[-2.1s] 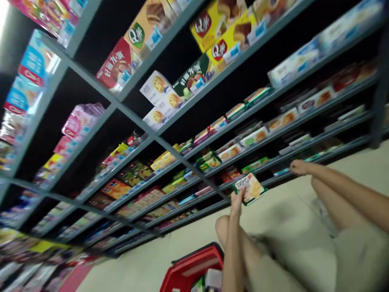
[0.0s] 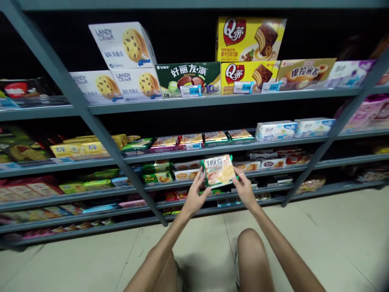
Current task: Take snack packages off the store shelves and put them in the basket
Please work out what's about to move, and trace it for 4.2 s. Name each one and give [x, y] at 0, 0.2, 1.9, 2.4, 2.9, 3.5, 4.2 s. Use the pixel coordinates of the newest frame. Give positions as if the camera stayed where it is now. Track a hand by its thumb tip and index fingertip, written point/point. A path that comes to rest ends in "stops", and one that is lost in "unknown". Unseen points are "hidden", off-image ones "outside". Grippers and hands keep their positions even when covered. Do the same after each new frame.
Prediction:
green-edged white biscuit pack: [219, 171] [228, 143] hidden hidden [240, 132] stops
bright green cracker pack: outside outside outside hidden hidden [195, 202] [190, 178]
left hand: [211, 187]/[207, 171] [225, 164]/[214, 143] unknown
right hand: [233, 177]/[231, 168] [244, 150]/[241, 139] unknown

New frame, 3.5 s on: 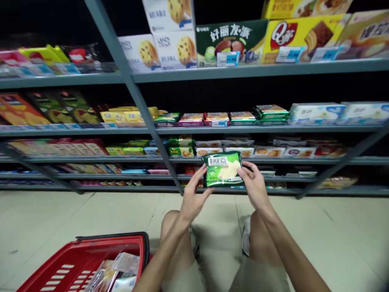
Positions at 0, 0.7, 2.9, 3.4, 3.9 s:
bright green cracker pack: [223, 170] [220, 148] [167, 115] stops
purple-edged biscuit pack: hidden hidden [58, 276] [187, 179] [203, 146]
left hand: [214, 189]/[203, 169] [209, 159]/[205, 151] [54, 275]/[40, 285] [179, 183]/[170, 170] [196, 156]/[190, 141]
right hand: [239, 171]/[242, 163] [231, 160]/[235, 149] [233, 199]/[233, 198] [204, 192]/[208, 171] [216, 158]/[220, 141]

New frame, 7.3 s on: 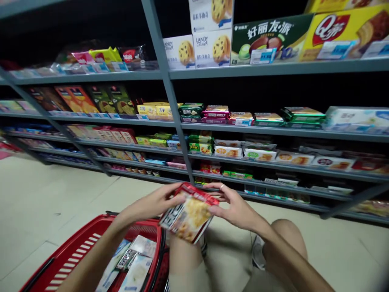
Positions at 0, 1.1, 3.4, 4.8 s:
red-edged biscuit pack: [189, 213] [253, 107] [240, 111] [240, 111]
green-edged white biscuit pack: hidden hidden [87, 242] [288, 114]
left hand: [186, 199]/[189, 192] [242, 113]/[242, 104] [63, 245]/[65, 242] [265, 128]/[261, 117]
right hand: [209, 212]/[207, 189] [264, 110]/[269, 106] [229, 206]/[227, 199] [287, 131]/[292, 116]

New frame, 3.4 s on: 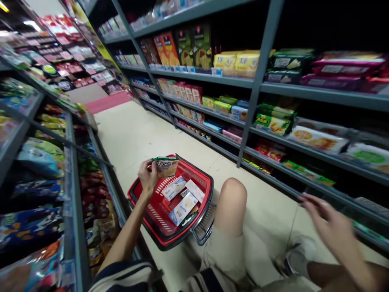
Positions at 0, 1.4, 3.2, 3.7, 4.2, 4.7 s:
green-edged white biscuit pack: [165, 167] hidden hidden hidden hidden outside
green-edged white biscuit pack: hidden hidden hidden [186, 192] [184, 165] outside
left hand: [154, 162]/[154, 161] outside unknown
right hand: [303, 203]/[299, 193] outside unknown

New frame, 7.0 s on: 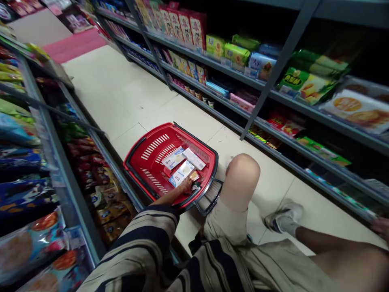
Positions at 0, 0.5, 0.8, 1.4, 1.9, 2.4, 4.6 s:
bright green cracker pack: hidden [198, 167] [342, 208] hidden hidden hidden hidden

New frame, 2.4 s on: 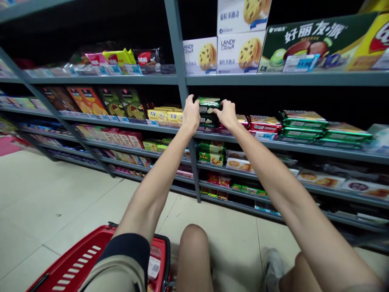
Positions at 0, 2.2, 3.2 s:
bright green cracker pack: [209, 104] [235, 110] hidden
red-edged biscuit pack: hidden [203, 192] outside
left hand: [203, 105]/[203, 103] [213, 225]/[244, 224] unknown
right hand: [215, 111]/[219, 107] [274, 211]/[247, 186] outside

